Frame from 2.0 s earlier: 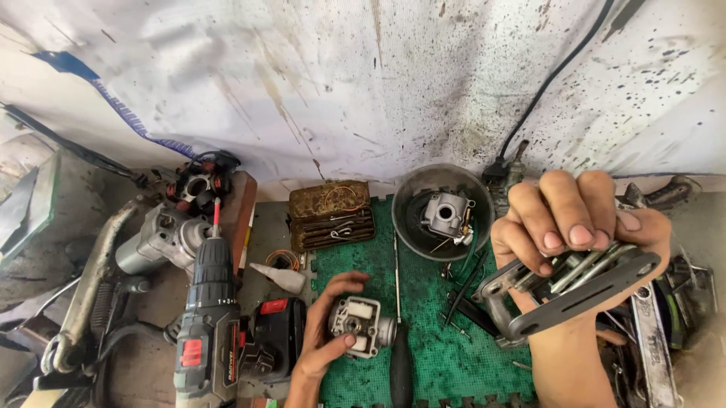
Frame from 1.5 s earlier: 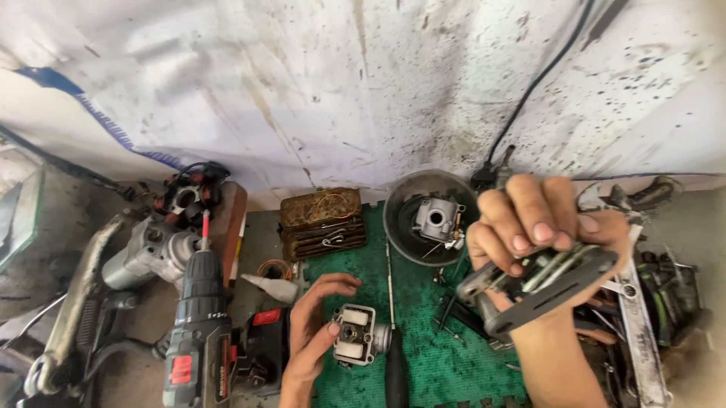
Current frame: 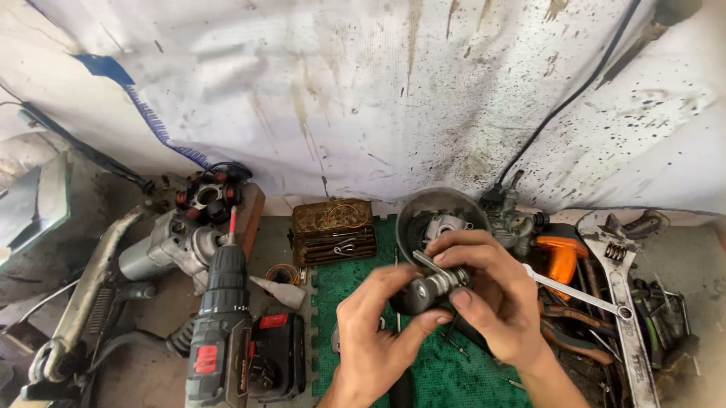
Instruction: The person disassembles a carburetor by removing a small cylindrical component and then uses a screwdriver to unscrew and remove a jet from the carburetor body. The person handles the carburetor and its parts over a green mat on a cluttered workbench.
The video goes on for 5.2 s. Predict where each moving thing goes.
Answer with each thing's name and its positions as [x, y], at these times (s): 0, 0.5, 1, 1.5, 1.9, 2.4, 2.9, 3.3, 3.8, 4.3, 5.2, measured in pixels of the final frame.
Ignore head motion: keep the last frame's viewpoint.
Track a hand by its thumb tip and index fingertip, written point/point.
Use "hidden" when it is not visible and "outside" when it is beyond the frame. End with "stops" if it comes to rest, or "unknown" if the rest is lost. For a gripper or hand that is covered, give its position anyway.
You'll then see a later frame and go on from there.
silver carburetor body with white floats: [339, 338] [339, 338] [339, 338] [339, 338] [339, 338] [339, 338] [339, 338] [339, 338] [339, 338] [339, 338] [405, 246]
dark folding multi-tool: [431, 288] [423, 309] [441, 359] [443, 317] [430, 295] [417, 283] [444, 362] [419, 323] [432, 327] [434, 325] [487, 329]
left hand: [448, 315]/[418, 272] [405, 304]/[416, 291] [449, 389]/[430, 335] [450, 364]/[436, 316] [439, 324]/[424, 294] [416, 294]/[407, 259] [428, 342]/[431, 326] [397, 305]/[410, 291] [398, 304]/[417, 294] [333, 344]/[323, 305] [419, 258]/[379, 210]
right hand: [460, 293]/[445, 261] [455, 314]/[437, 285] [438, 355]/[451, 305] [455, 343]/[459, 345] [455, 327]/[451, 291] [412, 404]/[405, 383] [459, 371]/[442, 339] [428, 347]/[432, 306] [448, 338]/[454, 305] [427, 322]/[416, 298] [450, 333]/[457, 273]

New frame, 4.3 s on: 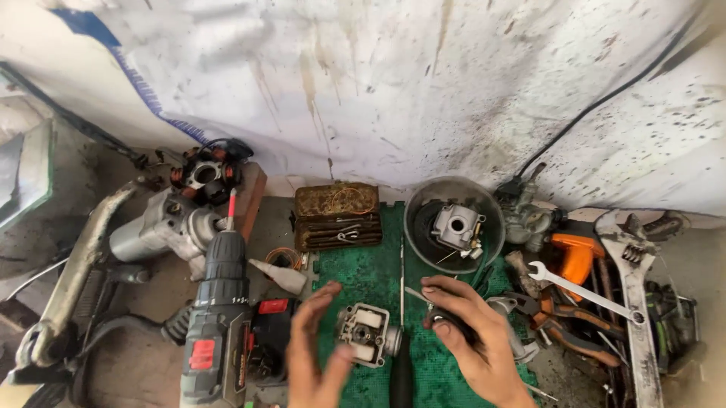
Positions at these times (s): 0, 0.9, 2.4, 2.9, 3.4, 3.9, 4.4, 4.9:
silver carburetor body with white floats: [365, 334] [438, 247] [412, 243] [444, 283] [453, 330] [455, 343] [452, 341] [448, 335]
dark folding multi-tool: [449, 323] [518, 337] [508, 341] [534, 315] [544, 326] [537, 338] [544, 332] [510, 297]
left hand: [341, 338]/[330, 296] [442, 254]/[405, 202] [422, 270]/[427, 228] [426, 303]/[447, 249] [453, 356]/[462, 284] [453, 370]/[466, 299] [455, 383]/[457, 296] [453, 370]/[465, 302]
right hand: [443, 319]/[431, 293] [476, 339]/[485, 273] [502, 296]/[462, 264] [490, 320]/[475, 266] [521, 353]/[497, 302] [507, 354]/[498, 301] [532, 386]/[544, 307] [519, 336]/[516, 288]

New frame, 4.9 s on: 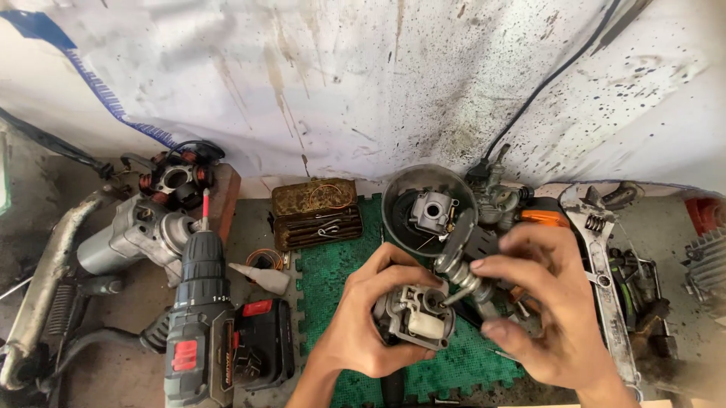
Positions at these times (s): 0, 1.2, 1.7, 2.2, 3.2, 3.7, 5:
silver carburetor body with white floats: [416, 316] [385, 276] [386, 268] [367, 280] [367, 293] [388, 269] [362, 297]
dark folding multi-tool: [474, 275] [461, 302] [476, 312] [463, 330] [473, 323] [479, 304] [473, 331]
left hand: [426, 351]/[433, 285] [332, 267]/[376, 235] [352, 239]/[394, 226] [324, 289]/[341, 227] [342, 325]/[318, 266] [341, 249]/[374, 216] [322, 320]/[315, 253]
right hand: [485, 311]/[479, 266] [423, 302]/[437, 285] [434, 307]/[449, 294] [434, 306]/[449, 300] [442, 300]/[446, 294] [441, 302]/[460, 287] [443, 313]/[448, 311]

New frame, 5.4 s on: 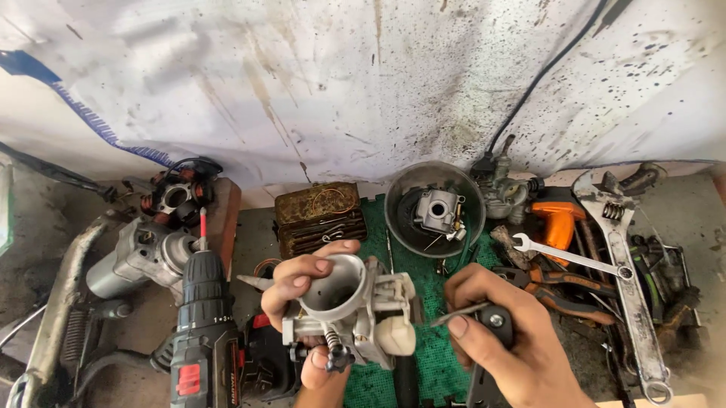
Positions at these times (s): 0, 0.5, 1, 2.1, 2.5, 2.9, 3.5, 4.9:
silver carburetor body with white floats: [356, 314] [370, 328] [374, 323] [380, 270] [379, 284] [385, 271] [405, 249] [392, 293]
dark folding multi-tool: [488, 342] [487, 328] [492, 325] [486, 318] [479, 339] [467, 332] [470, 304] [484, 350]
left hand: [317, 352]/[300, 281] [343, 374]/[307, 313] [364, 363]/[321, 311] [329, 281]/[360, 228] [331, 294]/[373, 235] [332, 260]/[383, 236] [381, 270]/[411, 235] [355, 321]/[364, 253]
right hand: [456, 320]/[460, 320] [451, 304]/[450, 312] [457, 312]/[463, 308] [443, 305]/[441, 285] [443, 312]/[446, 297] [443, 309]/[444, 292] [436, 312]/[448, 254] [462, 321]/[463, 309]

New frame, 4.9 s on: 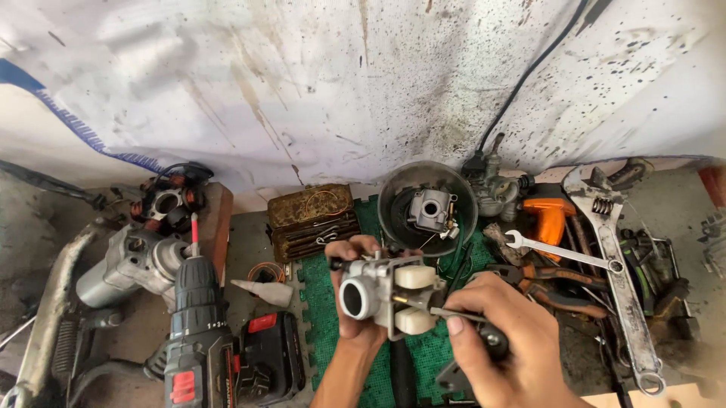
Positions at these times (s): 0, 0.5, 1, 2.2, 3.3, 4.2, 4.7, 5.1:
silver carburetor body with white floats: [386, 295] [373, 290] [375, 286] [362, 272] [386, 267] [377, 263] [375, 268] [389, 269]
dark folding multi-tool: [479, 349] [488, 335] [477, 358] [439, 325] [472, 297] [479, 317] [474, 311] [481, 277]
left hand: [349, 324]/[357, 255] [330, 319]/[337, 250] [332, 308]/[337, 248] [310, 285]/[337, 241] [338, 246]/[365, 230] [326, 255]/[351, 230] [332, 267]/[347, 234] [351, 249]/[362, 232]
right hand: [456, 320]/[456, 308] [467, 301]/[465, 298] [446, 385]/[459, 361] [446, 312]/[437, 273] [454, 313]/[436, 273] [448, 322]/[425, 269] [446, 319]/[428, 263] [471, 310]/[430, 277]

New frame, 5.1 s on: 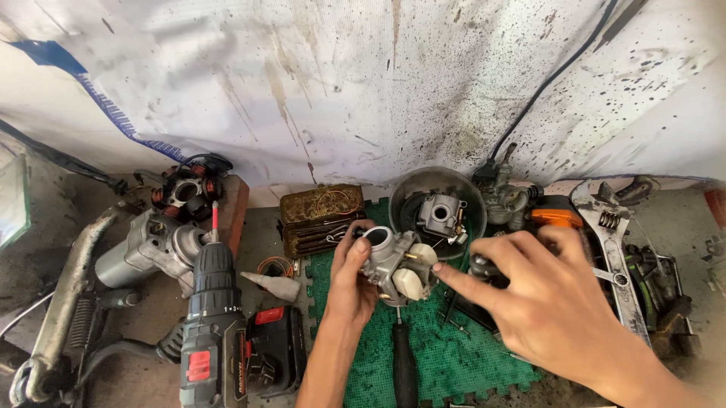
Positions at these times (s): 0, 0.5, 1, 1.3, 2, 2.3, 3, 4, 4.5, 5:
silver carburetor body with white floats: [398, 264] [395, 265] [387, 265] [387, 265] [390, 281] [383, 284] [386, 279] [388, 277] [393, 269] [390, 264]
dark folding multi-tool: [490, 272] [497, 313] [494, 308] [500, 289] [500, 328] [492, 337] [508, 333] [499, 324] [490, 298] [495, 288]
left hand: [362, 242]/[372, 228] [354, 247]/[374, 227] [350, 266]/[358, 229] [355, 278]/[352, 230] [362, 302]/[353, 240] [352, 303]/[350, 241] [350, 300]/[351, 242] [351, 293]/[351, 238] [355, 277]/[358, 233] [346, 241]/[365, 229]
right hand: [478, 305]/[440, 270] [468, 322]/[448, 275] [465, 315]/[449, 267] [469, 314]/[454, 271] [469, 343]/[450, 294] [465, 355]/[445, 304] [471, 345]/[448, 294] [464, 338]/[445, 291] [489, 312]/[460, 280] [472, 299]/[466, 255]

